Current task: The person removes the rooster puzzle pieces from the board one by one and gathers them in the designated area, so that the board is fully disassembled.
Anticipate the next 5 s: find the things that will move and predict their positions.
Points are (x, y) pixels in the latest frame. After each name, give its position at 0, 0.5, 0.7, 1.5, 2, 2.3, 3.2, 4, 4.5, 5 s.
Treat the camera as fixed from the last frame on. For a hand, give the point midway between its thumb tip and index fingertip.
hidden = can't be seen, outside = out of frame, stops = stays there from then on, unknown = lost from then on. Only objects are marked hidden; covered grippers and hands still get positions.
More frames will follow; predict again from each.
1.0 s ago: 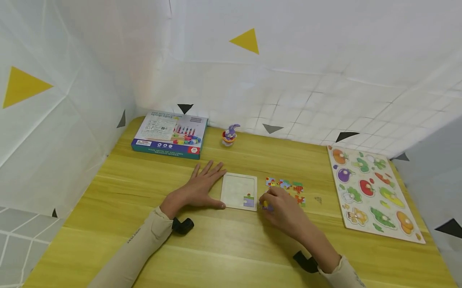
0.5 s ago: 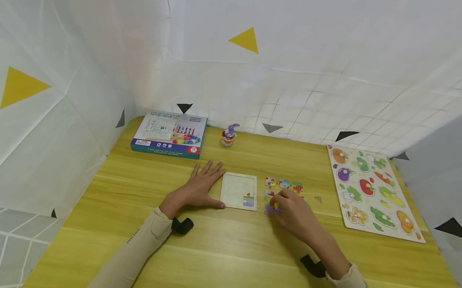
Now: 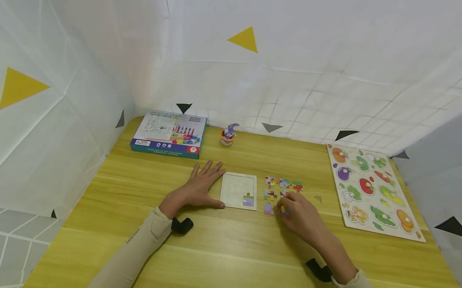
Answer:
right hand: (285, 214) (287, 216) (287, 216) (272, 206) (260, 204) (257, 203) (250, 201) stops

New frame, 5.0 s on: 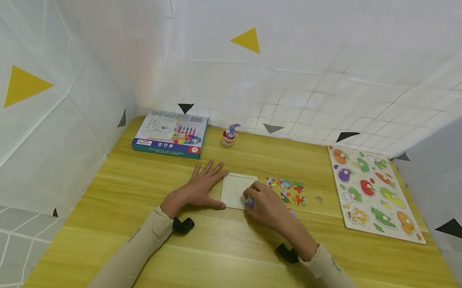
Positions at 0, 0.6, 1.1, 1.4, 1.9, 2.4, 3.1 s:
purple and green corner puzzle piece: (249, 202) (257, 201) (269, 204) (275, 205) (286, 205) (295, 210) (304, 213)
right hand: (250, 203) (259, 203) (269, 205) (275, 206) (287, 208) (295, 211) (304, 213)

